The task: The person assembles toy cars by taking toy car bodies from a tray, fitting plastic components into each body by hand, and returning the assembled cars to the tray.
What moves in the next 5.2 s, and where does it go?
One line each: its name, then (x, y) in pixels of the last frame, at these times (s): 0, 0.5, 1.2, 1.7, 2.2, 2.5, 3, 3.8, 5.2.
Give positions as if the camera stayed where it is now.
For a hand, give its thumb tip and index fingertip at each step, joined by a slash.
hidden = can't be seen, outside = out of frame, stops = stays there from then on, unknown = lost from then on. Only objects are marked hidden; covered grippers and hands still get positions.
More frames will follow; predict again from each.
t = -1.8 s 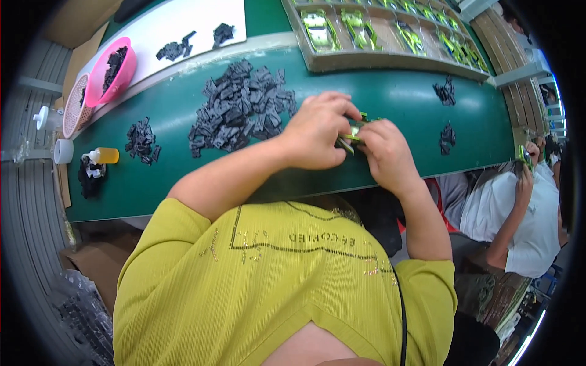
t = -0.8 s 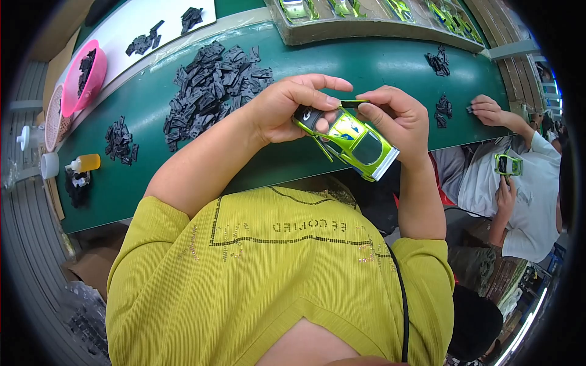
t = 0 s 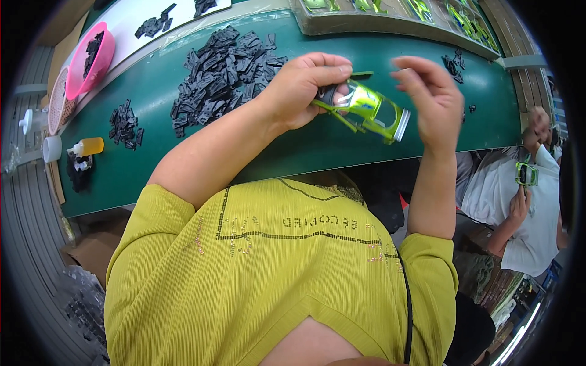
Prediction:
green toy car body: (362, 107) (353, 84) (350, 79) (350, 75) (367, 97) (366, 98) (368, 98) (357, 80) (352, 89)
left hand: (346, 67)/(350, 66) (331, 51)/(332, 50) (322, 48)/(321, 46) (320, 46)/(319, 43) (334, 52)/(336, 47) (337, 53)/(340, 47) (346, 58)/(336, 68) (325, 41)/(322, 58) (322, 42)/(323, 61)
right hand: (404, 70)/(401, 61) (354, 116)/(359, 107) (346, 112)/(350, 111) (339, 111)/(345, 103) (347, 109)/(329, 113) (349, 109)/(336, 125) (351, 110)/(339, 124) (345, 127)/(357, 115) (344, 132)/(357, 132)

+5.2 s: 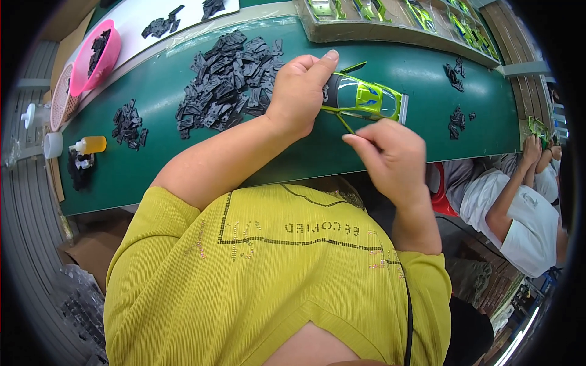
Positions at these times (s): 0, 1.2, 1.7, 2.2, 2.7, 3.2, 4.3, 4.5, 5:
green toy car body: (359, 97) (352, 107) (406, 44) (402, 12) stops
green toy car body: (420, 16) (420, 16) (420, 16) (420, 16) (423, 19) (464, 25) (356, 101) (357, 106) (356, 109)
small black plastic part: (472, 116) (472, 116) hidden hidden hidden hidden (468, 112) (477, 114) (373, 99)
left hand: (331, 50)/(331, 69) (345, 66)/(338, 79) (339, 59)/(321, 34) (343, 79)/(335, 65) (354, 87)/(347, 73) (354, 104)/(355, 88) (348, 109)/(351, 79) (340, 98)/(344, 81) (341, 98)/(342, 86)
right hand: (350, 139)/(362, 139) (355, 133)/(365, 93) (431, 71)/(426, 67) (421, 17)/(419, 3) (418, 25)/(429, 20) (460, 22)/(457, 17) (472, 117)/(473, 114) (478, 116)/(480, 115) (386, 103)/(388, 100)

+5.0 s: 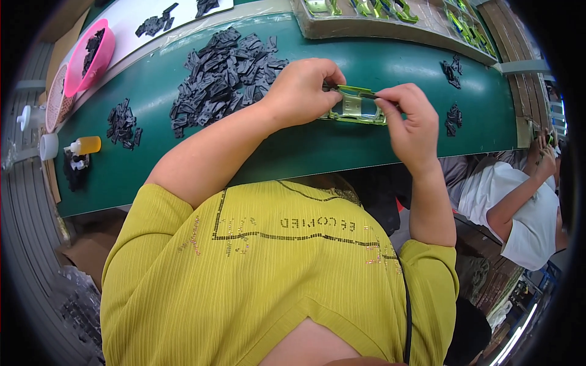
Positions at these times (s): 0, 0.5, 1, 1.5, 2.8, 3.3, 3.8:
green toy car body: (351, 106) (342, 104) (339, 104) (352, 113) (359, 102) stops
small black plastic part: (368, 95) (349, 92) (346, 89) hidden hidden hidden hidden
small black plastic part: hidden hidden hidden hidden (470, 66) (401, 77) (389, 95)
left hand: (336, 94)/(336, 83) (336, 96)/(335, 85) (338, 93)/(335, 85) (339, 97)/(339, 89) (342, 119)/(358, 84) (336, 115)/(359, 82) (336, 113)/(365, 81)
right hand: (382, 100)/(383, 96) (362, 97)/(363, 95) (356, 93)/(361, 90) (360, 103)/(367, 102) (468, 68)/(470, 64) (407, 79)/(406, 73) (394, 104)/(390, 91)

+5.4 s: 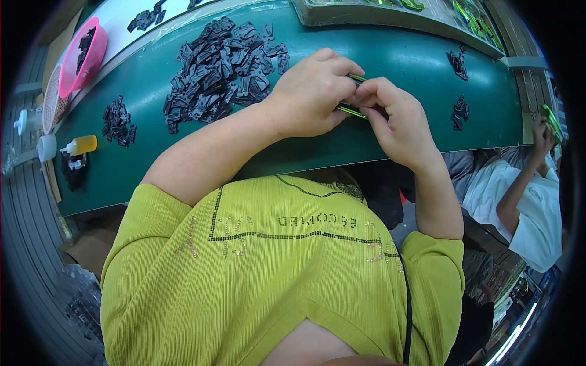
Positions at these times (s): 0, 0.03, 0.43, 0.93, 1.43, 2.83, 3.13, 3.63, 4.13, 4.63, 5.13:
green toy car body: (352, 97) (352, 97) (355, 94) (354, 96) (356, 91) (360, 145) (361, 143) (363, 143) (355, 78) (342, 75) (351, 69)
left hand: (341, 109)/(351, 95) (341, 110)/(348, 98) (340, 105)/(340, 99) (339, 104)/(346, 102) (343, 104)/(345, 89) (355, 101)/(369, 87) (355, 101)/(368, 88) (358, 99)/(367, 86) (334, 46)/(334, 43) (328, 40)/(322, 32) (324, 38)/(326, 38)
right hand: (366, 109)/(360, 95) (366, 110)/(361, 92) (362, 113)/(360, 85) (360, 113)/(356, 83) (371, 108)/(363, 67) (380, 112)/(381, 103) (376, 114)/(379, 103) (371, 110)/(373, 105) (366, 115)/(370, 103) (328, 128)/(335, 125) (341, 109)/(352, 100)

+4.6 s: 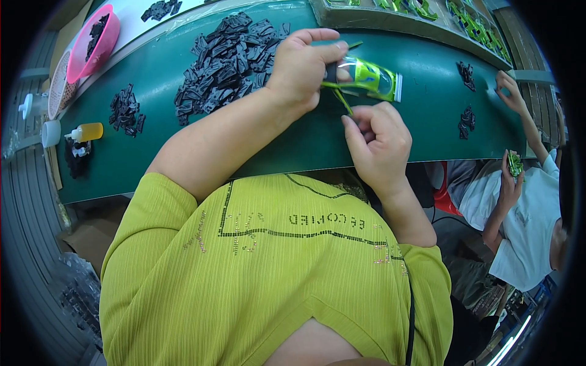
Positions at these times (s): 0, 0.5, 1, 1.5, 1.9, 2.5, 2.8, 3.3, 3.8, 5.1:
green toy car body: (359, 79) (367, 74) (367, 81) (384, 94) (382, 91) (371, 81) (367, 82) (354, 96) (369, 92) (437, 9)
left hand: (347, 43)/(341, 35) (343, 41)/(345, 41) (346, 46)/(346, 41) (368, 69)/(367, 49) (362, 63)/(364, 45) (345, 48)/(348, 45) (346, 53)/(346, 49) (359, 55)/(355, 57) (353, 53)/(349, 47) (371, 95)/(373, 82)
right hand: (341, 130)/(349, 127) (356, 112)/(367, 104) (348, 111)/(352, 101) (369, 107)/(350, 111) (366, 107)/(356, 119) (362, 119)/(370, 116) (356, 114)/(362, 110) (355, 119)/(374, 57) (391, 111)/(395, 85) (433, 3)/(435, 5)

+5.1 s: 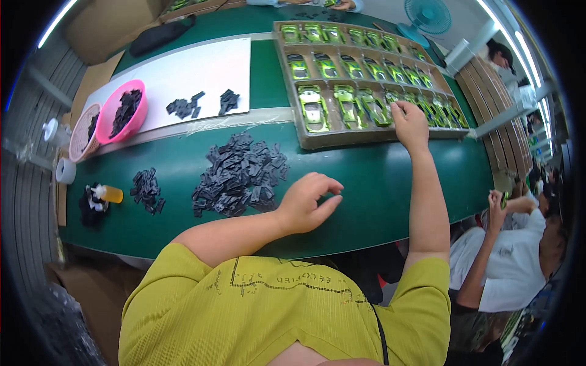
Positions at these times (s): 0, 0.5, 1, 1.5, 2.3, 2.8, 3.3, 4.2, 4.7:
green toy car body: (298, 66) (293, 64) (302, 63) (347, 203) (332, 198) (332, 201) (323, 204) (318, 203) (327, 209)
small black plastic part: hidden hidden hidden hidden (430, 194) (419, 185) (335, 195) (327, 190) hidden
left hand: (335, 198)/(336, 189) (337, 203)/(340, 198) (342, 206)/(345, 200) (330, 204)/(353, 182) (325, 204)/(323, 179) (313, 190)/(321, 182) (316, 191)/(319, 182) (322, 193)/(320, 183) (321, 193)/(322, 186)
right hand: (388, 103)/(390, 102) (297, 72)/(310, 60) (304, 63)/(319, 53) (354, 182)/(341, 181) (431, 191)/(433, 188) (423, 190)/(420, 179) (340, 200)/(338, 192) (334, 194)/(337, 192) (340, 198)/(343, 196)

